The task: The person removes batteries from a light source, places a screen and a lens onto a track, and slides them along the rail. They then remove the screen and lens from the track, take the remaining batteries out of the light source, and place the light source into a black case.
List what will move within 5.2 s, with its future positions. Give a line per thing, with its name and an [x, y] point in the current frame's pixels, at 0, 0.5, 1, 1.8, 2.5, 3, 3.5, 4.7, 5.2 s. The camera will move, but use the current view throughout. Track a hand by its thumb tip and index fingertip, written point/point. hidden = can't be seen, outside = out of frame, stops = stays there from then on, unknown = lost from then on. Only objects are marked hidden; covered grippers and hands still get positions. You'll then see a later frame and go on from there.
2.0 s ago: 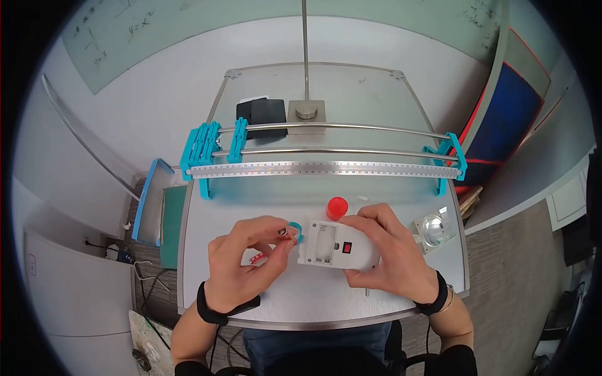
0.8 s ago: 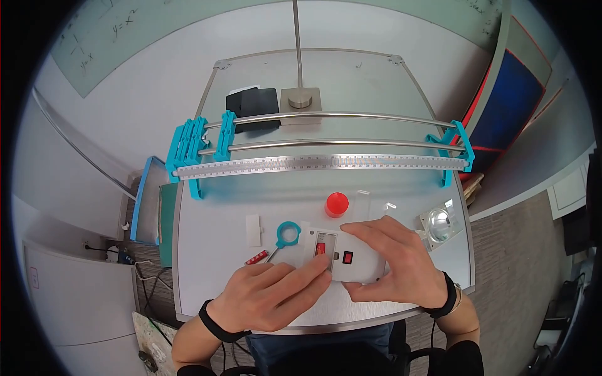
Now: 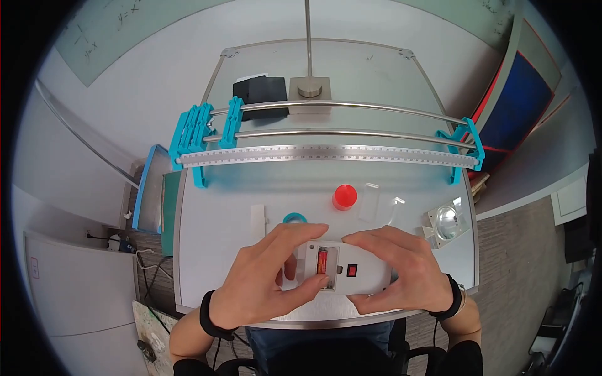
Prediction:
white light source: [346, 268] [342, 258] [340, 261] [338, 269] [341, 275] [345, 265] [345, 252] [349, 236] [348, 241]
red battery: [322, 261] [322, 257] [319, 261] hidden hidden [319, 257] [322, 250] [331, 219] hidden
red battery: [259, 252] [259, 252] [256, 240] [288, 260] [322, 279] [329, 258] [332, 252] [339, 225] [344, 230]
white battery cover: [259, 221] [259, 221] [259, 221] [259, 221] [259, 221] [259, 221] [255, 217] hidden [332, 230]
left hand: [319, 284]/[323, 229] [256, 233]/[256, 221] [255, 247]/[259, 236] [313, 280]/[319, 263] [312, 285]/[326, 268] [317, 281]/[332, 273] [256, 226]/[248, 208] [323, 261]/[332, 248] [321, 251]/[326, 241]
right hand: [356, 296]/[348, 240] [356, 284]/[348, 232] [355, 285]/[345, 234] [352, 291]/[335, 243] [354, 295]/[338, 249] [357, 289]/[344, 240] [351, 284]/[348, 227] [348, 265]/[350, 233] [345, 271]/[349, 234]

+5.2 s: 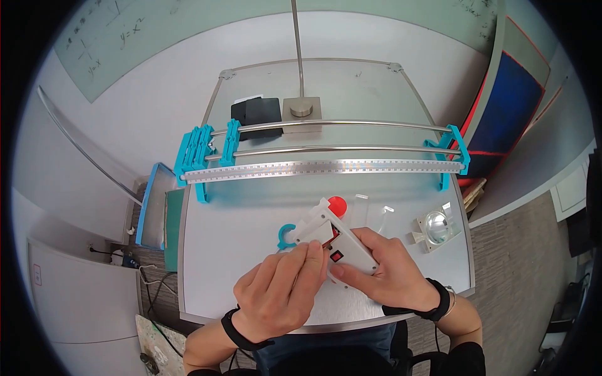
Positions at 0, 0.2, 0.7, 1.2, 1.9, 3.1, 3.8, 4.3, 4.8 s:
white light source: [337, 246] [337, 246] [338, 246] [338, 246] [336, 262] [163, 121] [167, 124] [167, 125] [148, 137]
left hand: [311, 255]/[314, 244] [312, 257]/[315, 246] [316, 259]/[320, 246] [313, 265]/[323, 240] [303, 274]/[322, 238] [172, 141]/[174, 122] [178, 149]/[179, 123] [173, 154]/[171, 125] [282, 261]/[277, 240]
right hand: [335, 274]/[338, 240] [335, 274]/[338, 239] [335, 274]/[338, 240] [336, 274]/[338, 242] [325, 279]/[324, 249] [192, 179]/[205, 103] [191, 183]/[204, 111] [312, 222]/[307, 171] [349, 277]/[346, 259]

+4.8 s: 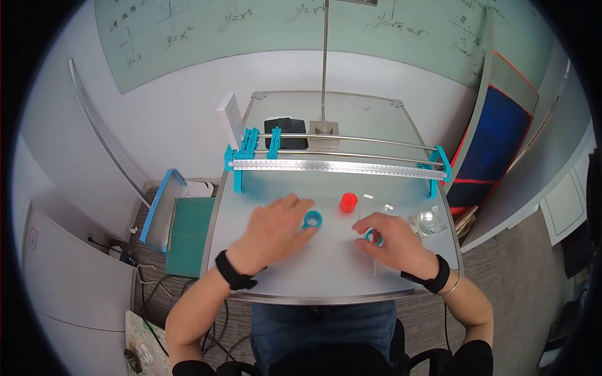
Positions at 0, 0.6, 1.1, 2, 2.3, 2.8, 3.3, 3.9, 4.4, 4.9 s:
lens in blue ring with metal stem: [312, 220] [311, 192] [297, 191] [298, 224] [296, 217] [226, 134] [243, 109] [244, 112] [247, 114] [249, 114]
left hand: [312, 225]/[311, 207] [313, 204]/[313, 175] [298, 208]/[296, 174] [293, 241]/[299, 197] [297, 232]/[292, 195] [227, 153]/[220, 116] [243, 119]/[243, 101] [245, 122]/[243, 103] [248, 123]/[247, 106] [249, 123]/[247, 107]
right hand: [361, 245]/[359, 231] [336, 223]/[329, 218] [318, 224]/[313, 225] [331, 251]/[316, 254] [325, 244]/[316, 243] [280, 149]/[280, 147] [271, 133]/[267, 132] [265, 146]/[266, 141] stops

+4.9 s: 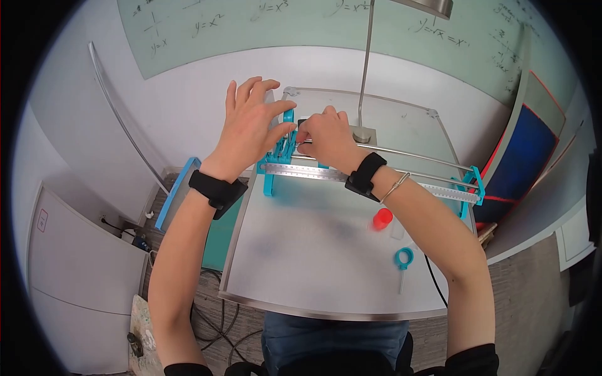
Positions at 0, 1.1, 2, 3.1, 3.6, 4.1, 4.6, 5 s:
right hand: [303, 149]/[304, 144] [300, 147]/[302, 148] [296, 153]/[301, 148] [306, 147]/[307, 149] [298, 145]/[304, 150] [299, 142]/[301, 153] [299, 144]/[302, 152] [300, 131]/[313, 140]

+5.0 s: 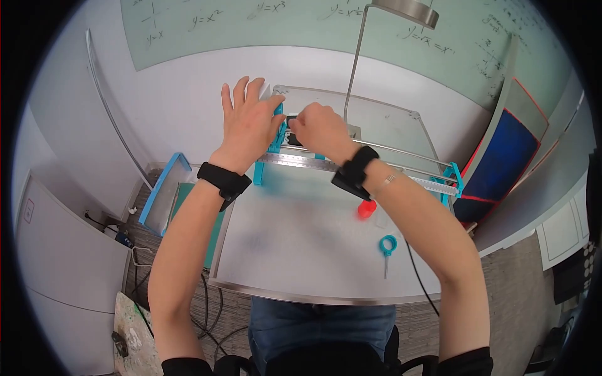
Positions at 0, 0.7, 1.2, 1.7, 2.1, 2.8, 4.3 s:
dark screen plate: hidden [312, 131] [312, 131] [312, 131] [312, 131] [314, 132] [372, 129]
left hand: [277, 117]/[280, 100] [368, 210]/[372, 206] [367, 215]/[371, 198] [361, 227]/[372, 202] [336, 219]/[338, 204] [334, 217]/[334, 202] [340, 154]/[345, 166]
right hand: [293, 123]/[304, 132] [405, 238]/[402, 232] [417, 225]/[414, 219] [397, 204]/[395, 201] [353, 119]/[356, 120] [294, 128]/[316, 123] [380, 139]/[379, 110]

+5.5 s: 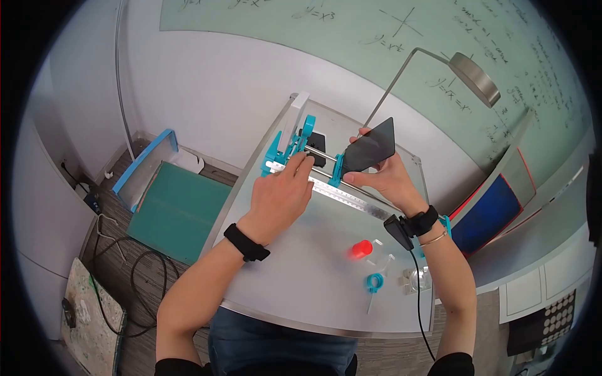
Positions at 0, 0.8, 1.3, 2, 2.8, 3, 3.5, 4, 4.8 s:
lens in blue ring with metal stem: [309, 126] [309, 126] [309, 126] [309, 126] [318, 131] [317, 130] [338, 140] [336, 139] [365, 154]
dark screen plate: [370, 148] [363, 142] [347, 130] [338, 126] [368, 142] [370, 143] [369, 142] [388, 158] [395, 164]
blue rail slider: [337, 170] [338, 170] [325, 161] [319, 159] [346, 170] [347, 171] [346, 171] [365, 182] [372, 185]
blue rail slider with thumbscrew: [298, 148] [298, 148] [298, 148] [300, 147] [311, 151] [310, 151] [328, 159] [326, 159] [353, 171]
left hand: [308, 185]/[307, 161] [309, 187]/[306, 161] [310, 183]/[308, 156] [304, 179]/[306, 157] [309, 184]/[314, 162] [307, 184]/[313, 163] [319, 195]/[333, 171] [315, 193]/[329, 171] [343, 205]/[358, 184]
right hand: [345, 180]/[360, 133] [339, 178]/[351, 137] [319, 182]/[336, 132] [313, 180]/[334, 129] [343, 192]/[357, 145] [345, 193]/[360, 145] [344, 193]/[360, 146] [364, 202]/[378, 158] [372, 205]/[385, 162]

